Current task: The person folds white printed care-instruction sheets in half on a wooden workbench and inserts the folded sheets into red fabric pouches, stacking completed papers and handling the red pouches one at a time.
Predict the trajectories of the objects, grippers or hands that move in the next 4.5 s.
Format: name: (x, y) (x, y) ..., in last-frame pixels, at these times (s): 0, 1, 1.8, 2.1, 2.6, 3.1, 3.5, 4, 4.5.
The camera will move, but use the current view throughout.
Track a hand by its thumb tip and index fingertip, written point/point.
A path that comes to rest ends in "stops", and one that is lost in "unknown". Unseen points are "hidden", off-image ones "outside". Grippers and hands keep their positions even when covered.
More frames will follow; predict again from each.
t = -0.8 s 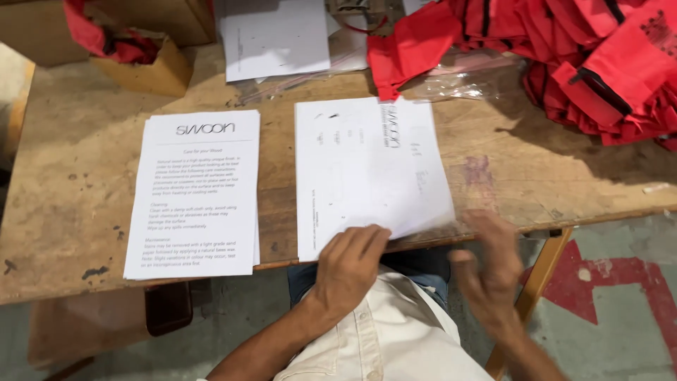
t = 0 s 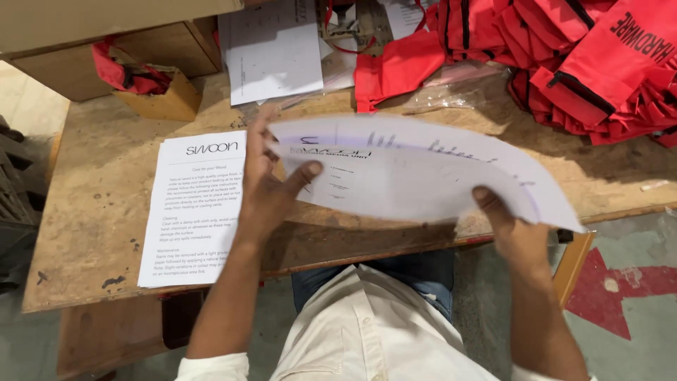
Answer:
white printed instruction sheets: (413, 171) (388, 153) (395, 170) (392, 173) (359, 178) (358, 181) (362, 186) (372, 198) (372, 196)
left hand: (323, 166)/(280, 119) (303, 153)/(291, 146) (318, 156)/(320, 149) (318, 156)/(327, 155) (317, 154)/(332, 159) (320, 157)/(330, 161) (330, 163)/(324, 148) (338, 170)/(346, 145) (338, 168)/(345, 144)
right hand: (478, 191)/(483, 176) (454, 147)/(460, 127) (482, 173)/(489, 152) (445, 183)/(445, 164) (373, 235)/(348, 218) (372, 237)/(345, 220) (370, 217)/(354, 191) (371, 174)/(381, 144) (399, 264)/(406, 230)

